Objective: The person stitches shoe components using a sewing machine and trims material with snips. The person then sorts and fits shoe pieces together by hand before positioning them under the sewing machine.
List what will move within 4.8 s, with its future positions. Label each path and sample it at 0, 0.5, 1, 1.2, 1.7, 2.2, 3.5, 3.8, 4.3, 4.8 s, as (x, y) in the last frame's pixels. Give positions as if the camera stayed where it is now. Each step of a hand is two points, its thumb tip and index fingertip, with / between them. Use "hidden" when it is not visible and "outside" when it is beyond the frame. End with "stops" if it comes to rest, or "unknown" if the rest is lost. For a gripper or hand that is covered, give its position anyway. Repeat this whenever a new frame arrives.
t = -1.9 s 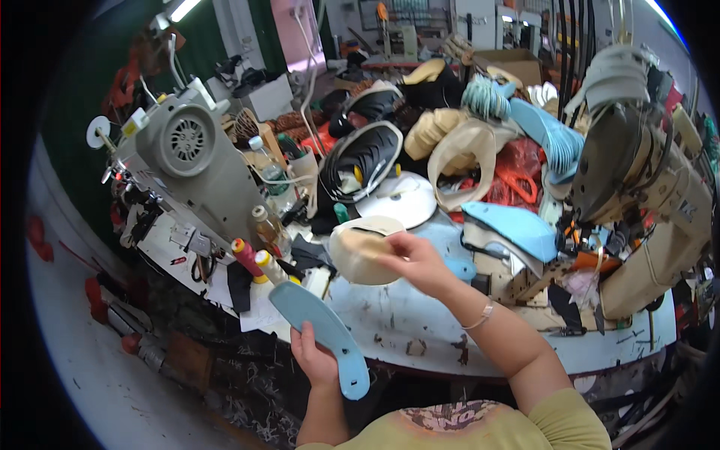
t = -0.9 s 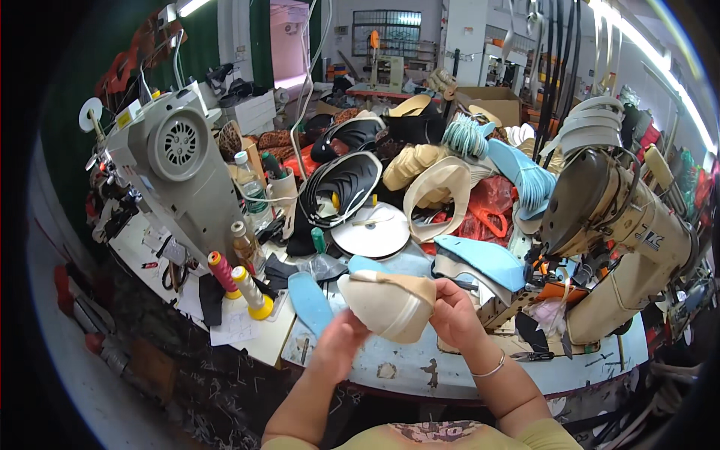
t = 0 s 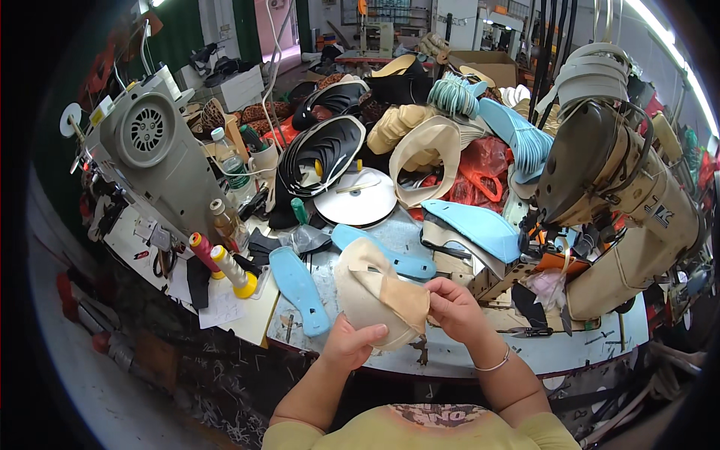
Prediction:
light blue insole: (299, 290) (299, 290) (299, 290) (299, 290) (299, 290) (299, 290) (300, 285) (274, 275) (396, 361) (414, 357)
beige shoe upper: (378, 297) (385, 302) (379, 295) (381, 291) (386, 289) (378, 288) (400, 321) (400, 322) (427, 344) (438, 337)
left hand: (384, 330)/(384, 287) (397, 327)/(400, 303) (381, 309)/(385, 282) (377, 293)/(385, 270) (377, 284)/(385, 265) (352, 308)/(368, 291) (286, 254)/(271, 234) (248, 200)/(264, 180) (421, 316)/(416, 308) (423, 315)/(424, 293)
right hand: (431, 296)/(419, 292) (426, 295)/(416, 294) (427, 300)/(411, 295) (426, 307)/(411, 290) (429, 309)/(416, 286) (413, 342)/(408, 321) (438, 298)/(433, 295) (442, 304)/(436, 298) (443, 320)/(436, 309) (449, 325)/(437, 313)

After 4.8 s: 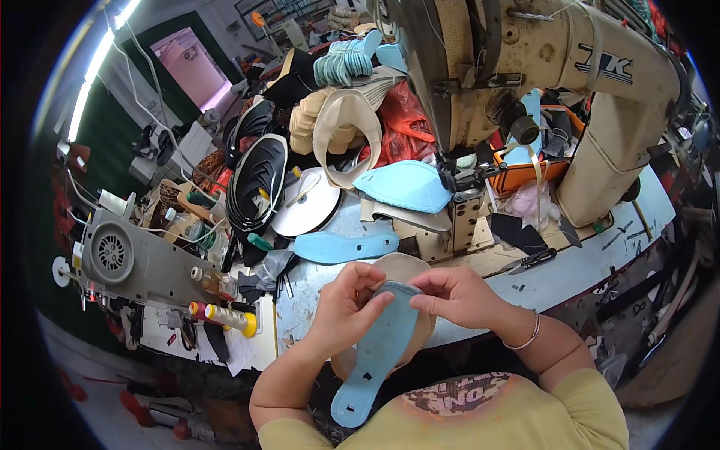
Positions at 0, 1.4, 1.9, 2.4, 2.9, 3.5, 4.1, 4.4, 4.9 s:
light blue insole: (379, 349) (423, 299) (421, 290) (398, 237) (397, 221) (394, 222) (394, 214) (396, 220) (385, 214)
beige shoe upper: (412, 315) (453, 320) (455, 307) (404, 290) (396, 277) (389, 274) (390, 266) (390, 271) (395, 262)
left hand: (388, 299)/(380, 277) (439, 245)/(440, 237) (439, 236)/(439, 224) (429, 200)/(426, 208) (426, 200)/(421, 203) (428, 200)/(424, 195) (430, 195)/(425, 189) (430, 199)/(425, 193) (397, 133)/(402, 137)
right hand: (415, 300)/(403, 291) (466, 245)/(461, 245) (470, 236)/(467, 241) (453, 215)/(443, 225) (448, 216)/(435, 226) (475, 234)/(470, 233) (635, 164)/(638, 161) (642, 160)/(645, 156) (534, 272)/(530, 261)

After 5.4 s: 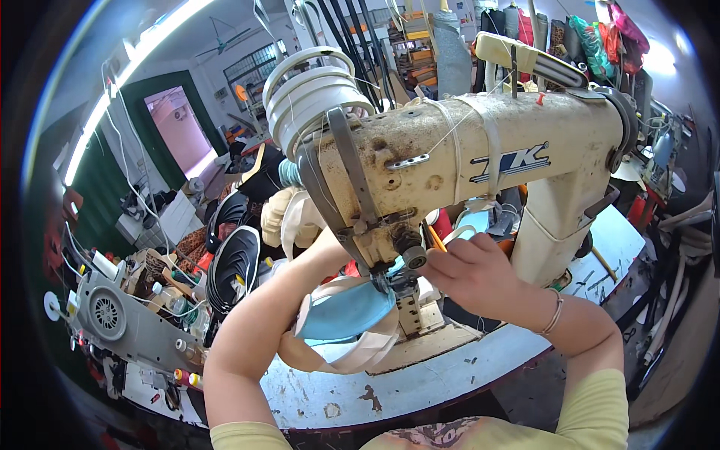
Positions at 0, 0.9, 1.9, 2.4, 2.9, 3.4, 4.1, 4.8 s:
light blue insole: (347, 312) (347, 312) (347, 312) (347, 312) (347, 312) (347, 312) (311, 296) (310, 317)
beige shoe upper: (349, 351) (349, 351) (349, 351) (349, 351) (347, 343) (348, 341) (324, 315) (323, 323)
blue insole stitched to beige upper: hidden hidden (295, 196) (259, 254) stops
black thread snips: (449, 316) (386, 275) (478, 291) (476, 327) (484, 326) stops
left hand: (388, 226)/(395, 199) (389, 233)/(393, 219) (291, 231)/(283, 218) (273, 339)/(262, 329) (355, 364)/(353, 360) (354, 362)/(351, 360) (367, 328)/(375, 311) (371, 326)/(375, 304)
right hand: (444, 276)/(422, 266) (427, 283)/(408, 269) (503, 292)/(495, 278) (457, 344)/(458, 332) (375, 355)/(371, 354) (386, 321)/(397, 314) (372, 335)/(371, 328) (375, 326)/(371, 319)

